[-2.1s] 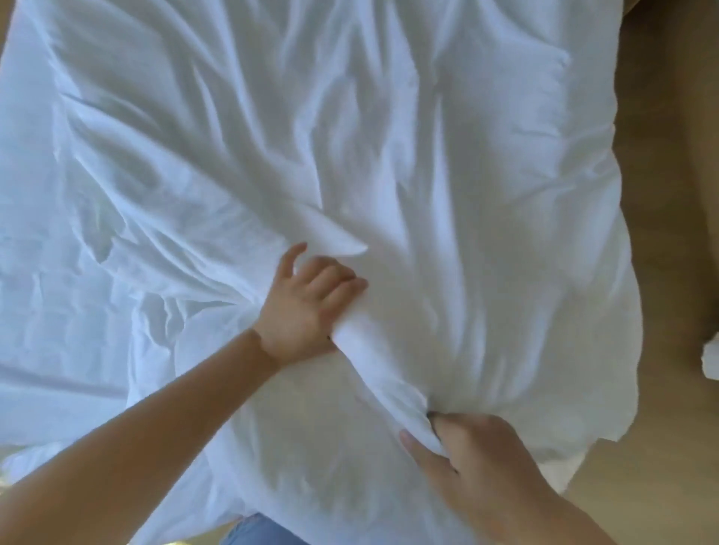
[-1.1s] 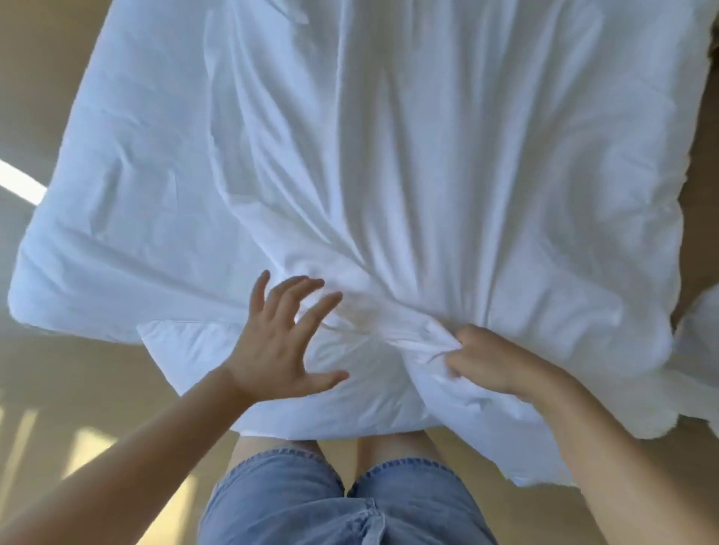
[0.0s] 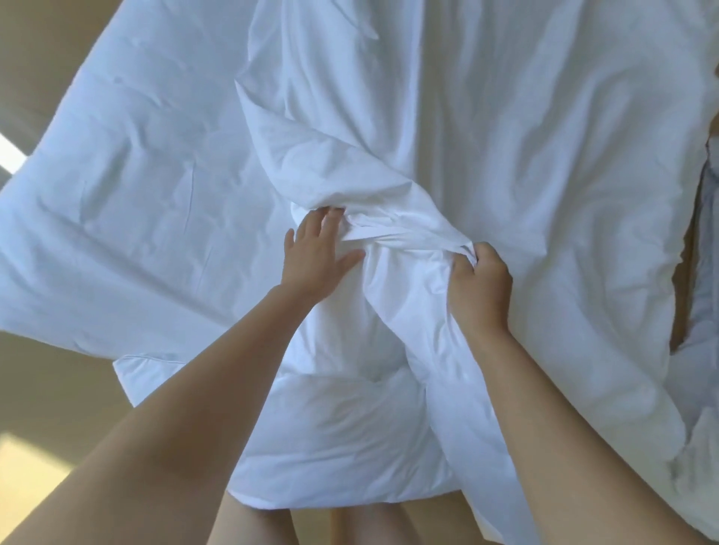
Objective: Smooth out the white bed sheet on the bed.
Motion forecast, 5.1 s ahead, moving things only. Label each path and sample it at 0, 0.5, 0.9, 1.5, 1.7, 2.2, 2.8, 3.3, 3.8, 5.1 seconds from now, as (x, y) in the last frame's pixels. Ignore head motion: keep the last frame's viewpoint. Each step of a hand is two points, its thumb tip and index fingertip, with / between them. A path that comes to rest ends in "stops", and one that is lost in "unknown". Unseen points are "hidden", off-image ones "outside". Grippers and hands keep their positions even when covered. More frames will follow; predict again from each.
white duvet cover: (472, 214) (430, 210) (398, 231) (329, 247) (345, 237) (275, 355) (320, 281) (292, 257) (285, 268) (254, 295)
left hand: (357, 248)/(335, 207) (229, 347)/(195, 369) (184, 360)/(179, 330) (96, 404)/(114, 385) (112, 396)/(98, 370) (99, 384)/(54, 344) (112, 320)/(124, 297) (83, 374)/(93, 377) (98, 363)/(74, 306) (57, 442)/(54, 465)
right hand: (463, 257)/(460, 262) (311, 340)/(295, 312) (281, 410)/(265, 339) (268, 299)/(242, 300) (251, 299)/(233, 290) (100, 487)/(129, 516) (158, 364)/(171, 353) (202, 333)/(192, 257) (65, 476)/(73, 470) (161, 403)/(139, 377)

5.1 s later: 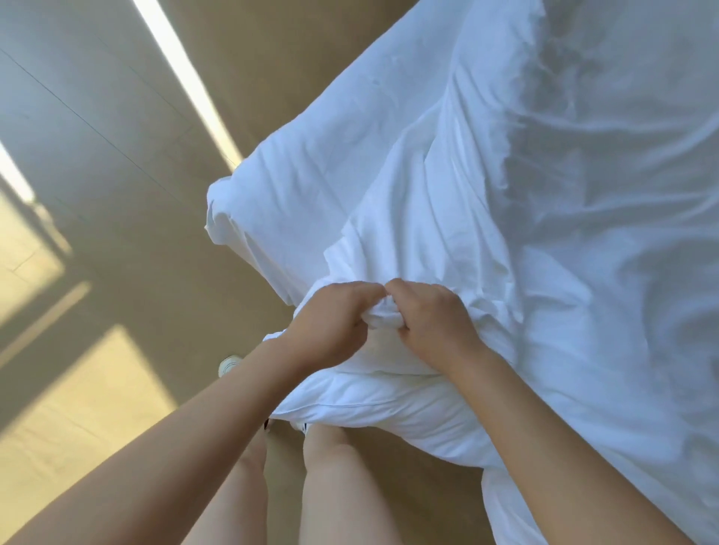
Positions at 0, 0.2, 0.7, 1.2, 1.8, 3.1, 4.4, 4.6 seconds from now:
white duvet cover: (562, 247) (571, 249) (549, 223) (558, 190) (546, 182) (562, 180) (564, 177) (569, 184)
left hand: (348, 312)/(372, 320) (377, 319)/(400, 326) (349, 233)/(350, 237) (359, 216)/(339, 210) (378, 244)/(376, 226) (387, 245)/(379, 222) (352, 240)/(336, 234) (381, 262)/(385, 258)
right hand: (402, 315)/(387, 291) (409, 318)/(411, 322) (440, 272)/(459, 278) (444, 241)/(422, 212) (397, 210)/(402, 209) (372, 236)/(413, 215) (409, 281)/(414, 268) (420, 233)/(423, 217)

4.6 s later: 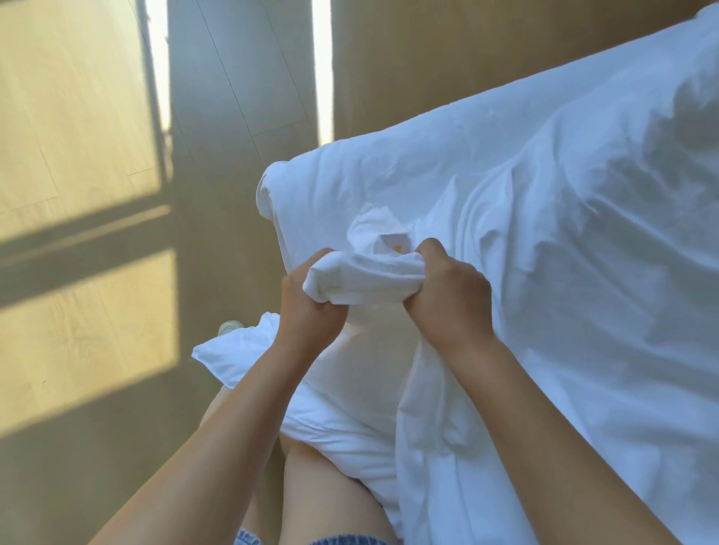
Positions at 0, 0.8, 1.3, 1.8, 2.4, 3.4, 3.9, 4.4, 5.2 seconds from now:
white duvet cover: (584, 292) (570, 284) (579, 285) (589, 291) (527, 313) (391, 370) (369, 355) (684, 476) (578, 410)
white duvet insert: (343, 416) (343, 416) (343, 416) (343, 416) (343, 416) (343, 416) (247, 400) (351, 521) (361, 499)
left hand: (342, 281)/(351, 280) (381, 301)/(380, 271) (324, 255)/(323, 239) (356, 304)/(336, 219) (304, 260)/(307, 258) (245, 289)/(252, 309) (272, 278)/(284, 282) (393, 295)/(411, 285) (433, 286)/(372, 356)
right hand: (404, 274)/(415, 260) (428, 251)/(427, 246) (388, 275)/(399, 269) (400, 263)/(392, 244) (353, 292)/(349, 275) (223, 355)/(242, 382) (224, 356)/(241, 363) (400, 345)/(422, 344) (326, 298)/(315, 326)

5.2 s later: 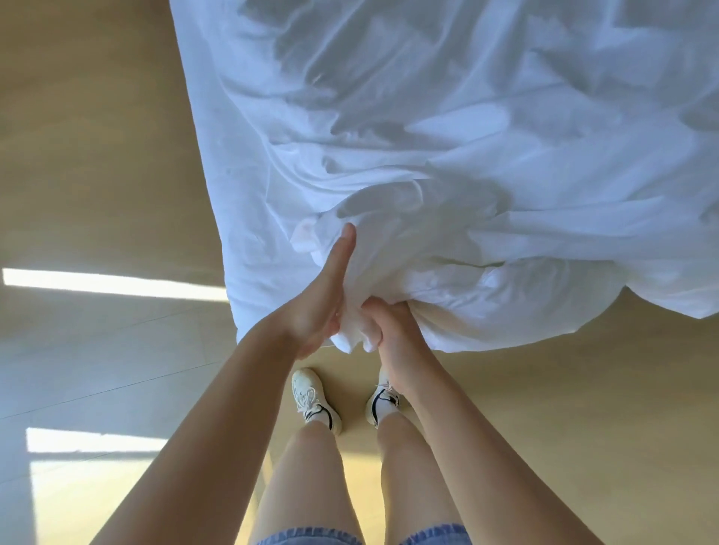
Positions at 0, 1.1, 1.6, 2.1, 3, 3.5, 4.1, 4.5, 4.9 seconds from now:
white duvet cover: (461, 135) (408, 149) (427, 153) (311, 97) (297, 194) (312, 200) (304, 203) (307, 214) (375, 179)
white duvet insert: (506, 303) (479, 303) (487, 308) hidden hidden hidden hidden hidden hidden
left hand: (357, 228)/(409, 281) (350, 273)/(355, 291) (332, 270)/(324, 280) (72, 316)/(104, 329) (232, 319)/(244, 349) (240, 372)/(234, 353) (235, 336)/(237, 354) (253, 345)/(228, 378) (277, 285)/(280, 300)
right hand: (358, 312)/(378, 323) (375, 301)/(359, 286) (341, 292)/(370, 302) (311, 262)/(291, 238) (232, 346)/(247, 301) (298, 326)/(297, 305) (280, 320)/(295, 329) (288, 349)/(312, 323) (371, 320)/(428, 337)

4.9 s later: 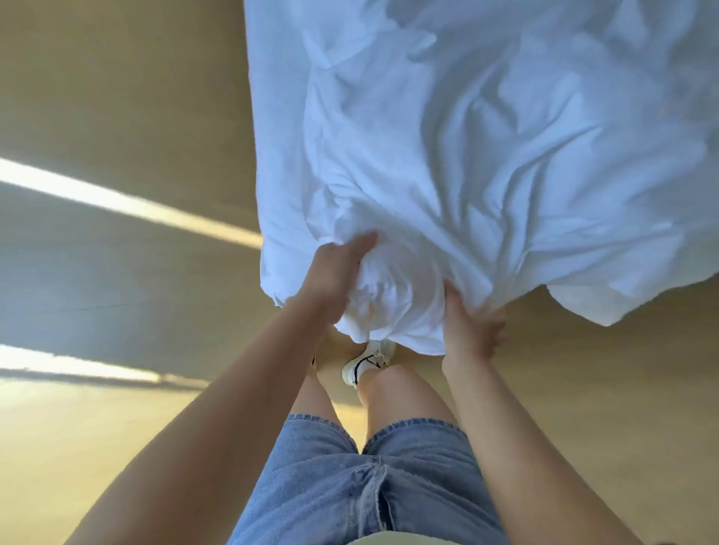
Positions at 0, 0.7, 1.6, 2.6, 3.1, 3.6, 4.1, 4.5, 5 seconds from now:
white duvet cover: (494, 157) (602, 113) (435, 168) (405, 107) (350, 69) (476, 38) outside (537, 46) (626, 54)
left hand: (380, 237)/(385, 252) (432, 128)/(463, 130) (190, 315)/(190, 319) (321, 238)/(310, 249) (184, 162)/(168, 201) (354, 66)/(341, 121) outside (441, 149)/(395, 119) (710, 97)/(702, 48)
right hand: (441, 284)/(477, 307) (424, 236)/(412, 239) (449, 348)/(443, 336) (347, 130)/(361, 143) (463, 70)/(489, 114) (461, 75)/(493, 103) outside/(559, 31) (503, 149)/(497, 149) (696, 237)/(701, 227)

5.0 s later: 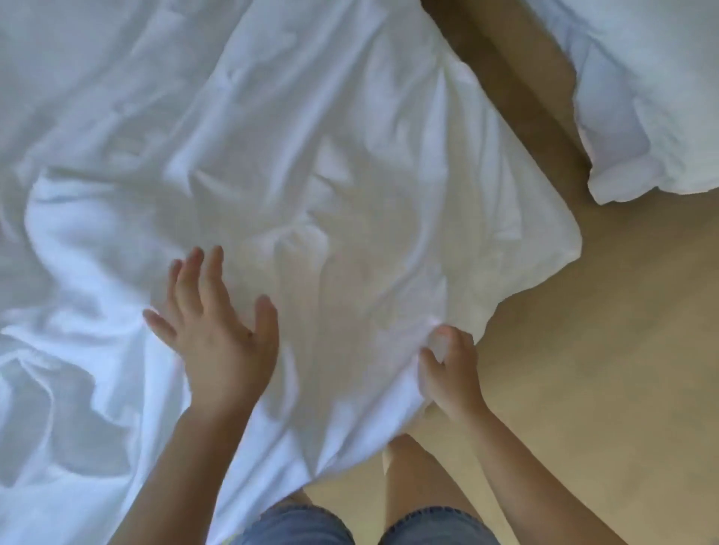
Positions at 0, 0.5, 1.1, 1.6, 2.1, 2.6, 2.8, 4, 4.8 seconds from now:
white duvet cover: (258, 214) (356, 213) (402, 197) (451, 189) (453, 154) (489, 125) (482, 114) (461, 15) (506, 63)
left hand: (249, 302)/(219, 256) (458, 314)/(447, 286) (490, 283)/(473, 249) (477, 264)/(473, 257) (512, 222)/(503, 226) (514, 183)/(523, 162) (544, 170)/(523, 156) (479, 85)/(494, 86) (542, 172)/(561, 164)
right hand: (424, 348)/(433, 327) (492, 313)/(492, 308) (467, 288)/(464, 286) (501, 261)/(492, 247) (467, 254)/(469, 257) (556, 197)/(550, 185) (556, 164)/(544, 151) (454, 138)/(467, 119) (537, 184)/(546, 165)

